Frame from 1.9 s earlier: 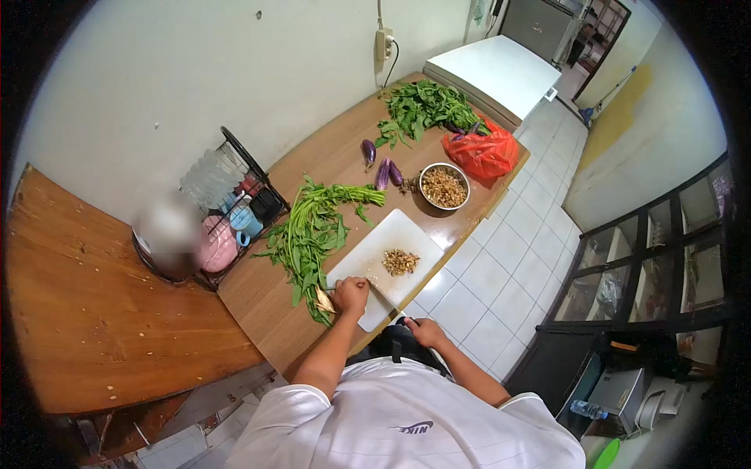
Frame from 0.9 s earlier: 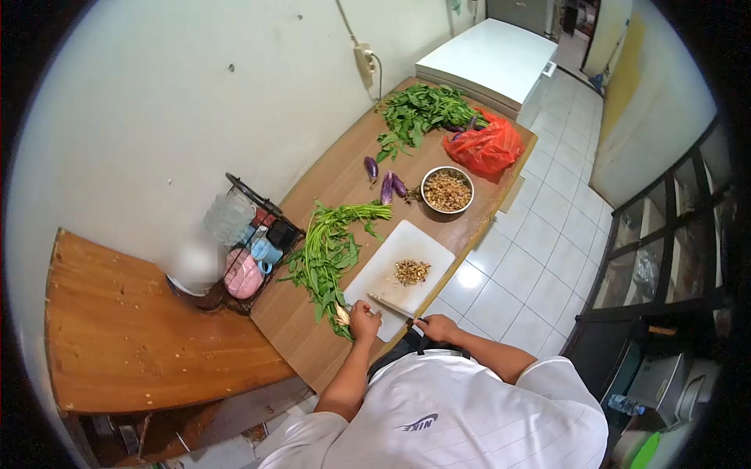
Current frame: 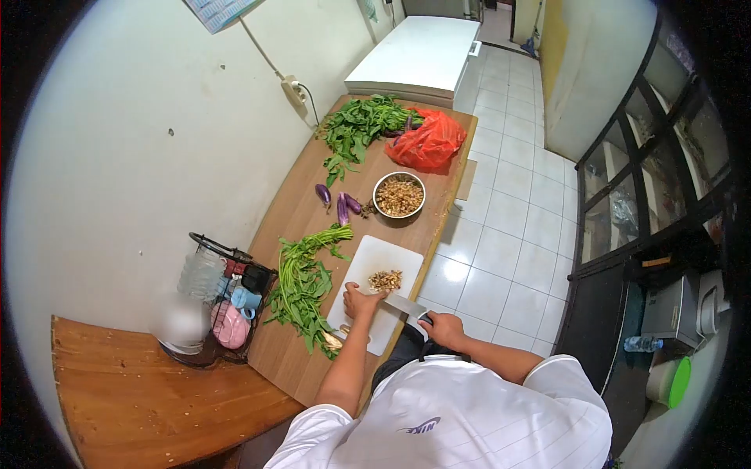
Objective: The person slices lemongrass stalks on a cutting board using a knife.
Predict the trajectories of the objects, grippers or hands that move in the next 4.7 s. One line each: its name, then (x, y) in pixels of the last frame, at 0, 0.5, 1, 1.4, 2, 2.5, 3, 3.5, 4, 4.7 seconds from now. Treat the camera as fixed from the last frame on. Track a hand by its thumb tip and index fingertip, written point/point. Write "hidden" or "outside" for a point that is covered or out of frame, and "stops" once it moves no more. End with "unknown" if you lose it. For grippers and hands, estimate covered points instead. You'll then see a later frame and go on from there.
kitchen knife with black handle: (407, 306) (409, 304) (385, 333) (386, 313) (396, 318) (398, 316) (394, 319) (392, 321) (396, 322) (388, 321)
short lemongrass stalk piece: hidden hidden hidden (346, 334) (347, 334) (347, 329) (365, 317) stops
left hand: (387, 293)/(356, 287) (368, 284)/(360, 289) (348, 328)/(342, 327) (352, 338)/(342, 333) (355, 331)/(345, 330) (353, 328)/(345, 325) (368, 319)/(363, 318) stops
right hand: (419, 322)/(430, 322) (426, 321)/(435, 322) (402, 341)/(412, 342) (404, 325)/(413, 331) (416, 330)/(427, 335) (418, 329)/(428, 335) (412, 330)/(424, 335) (409, 330)/(420, 335) (415, 330)/(426, 336) (404, 329)/(416, 333)

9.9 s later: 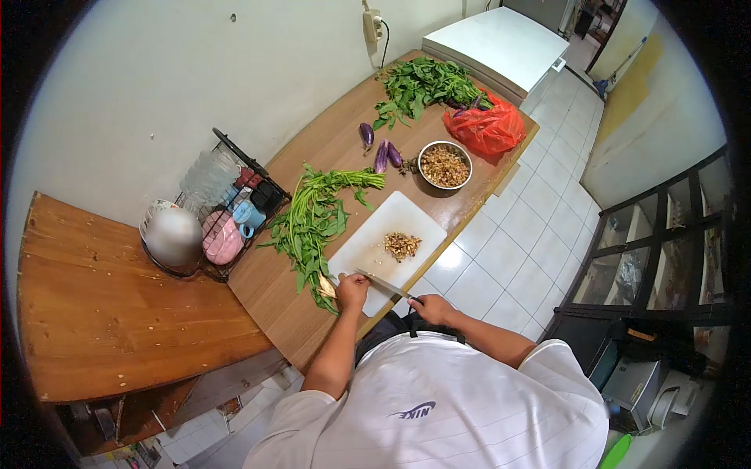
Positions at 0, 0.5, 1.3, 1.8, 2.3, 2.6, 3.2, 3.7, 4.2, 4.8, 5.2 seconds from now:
left hand: (368, 280)/(364, 280) (366, 280)/(362, 278) (365, 282)/(362, 280) (366, 282)/(363, 278) (364, 282)/(363, 280) (364, 283)/(363, 281) (371, 294)/(368, 274) (372, 297)/(367, 277) stops
right hand: (409, 301)/(416, 308) (403, 304)/(412, 311) (405, 306)/(413, 314) (407, 300)/(415, 305) (401, 305)/(410, 311) (403, 309)/(412, 316) (401, 307)/(409, 319) (401, 314)/(410, 325) (396, 317)/(401, 333) (392, 318)/(398, 329) (396, 309)/(402, 320)

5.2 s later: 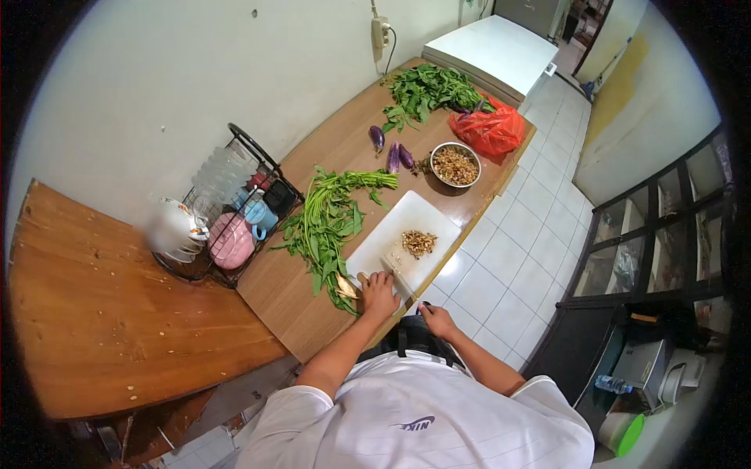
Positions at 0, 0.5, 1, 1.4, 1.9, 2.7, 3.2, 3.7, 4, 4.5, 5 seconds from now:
kitchen knife with black handle: (406, 290) (409, 296) (409, 288) (414, 287) (408, 296) (432, 280) (421, 287) (432, 275) (444, 273) (445, 269) (447, 278)
left hand: (397, 295)/(390, 274) (398, 296)/(391, 274) (396, 296)/(390, 278) (397, 297)/(390, 276) (392, 309)/(389, 293) (419, 258)/(389, 234) (393, 241)/(388, 242) (399, 262)/(389, 256) (409, 253)/(398, 251) (383, 264)/(375, 260) (378, 278)/(370, 280)
right hand: (420, 304)/(424, 315) (423, 311)/(426, 324) (420, 305)/(427, 315) (424, 306)/(432, 314) (424, 315)/(430, 321) (440, 300)/(449, 304) (438, 306)/(442, 311) (448, 292)/(453, 300) (461, 292)/(465, 292) (462, 288)/(466, 290) (465, 296)/(468, 297)

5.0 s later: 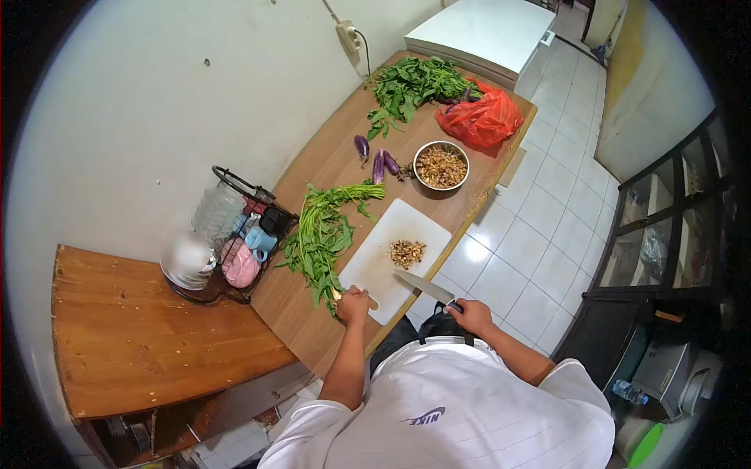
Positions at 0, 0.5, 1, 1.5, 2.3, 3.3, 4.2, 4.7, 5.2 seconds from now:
kitchen knife with black handle: (431, 290) (428, 291) (417, 289) (416, 290) (413, 291) (404, 295) stops
short lemongrass stalk piece: hidden hidden hidden (357, 297) (375, 283) stops
left hand: (366, 291)/(360, 292) (366, 293)/(360, 291) (367, 290)/(352, 286) (367, 302)/(359, 296) (380, 287)/(375, 280) (379, 286)/(376, 285) stops
right hand: (447, 309)/(456, 308) (444, 310)/(455, 310) (434, 307)/(445, 307) (431, 307)/(443, 306) (430, 307)/(442, 310) (423, 308)/(434, 315) (415, 306)/(428, 317) stops

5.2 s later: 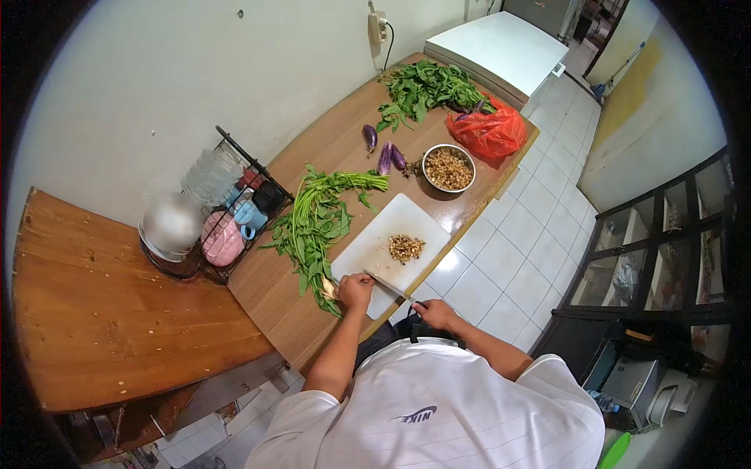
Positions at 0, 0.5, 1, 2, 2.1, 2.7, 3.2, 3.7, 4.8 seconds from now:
kitchen knife with black handle: (397, 291) (396, 289) (396, 287) (396, 292) (394, 291) (394, 295) (403, 285) (405, 286) (413, 297)
left hand: (373, 280)/(370, 279) (373, 282)/(370, 280) (373, 284)/(369, 281) (372, 280)/(365, 276) (372, 281)/(366, 278) (372, 281)/(367, 278) (375, 281)/(369, 279) (380, 271)/(377, 265) (382, 270)/(380, 268)
right hand: (413, 304)/(422, 313) (411, 303)/(420, 311) (409, 302)/(418, 313) (411, 307)/(419, 317) (411, 308)/(419, 317) (411, 308)/(420, 318) (417, 302)/(423, 312) (417, 299)/(425, 312) (431, 310)/(440, 328)

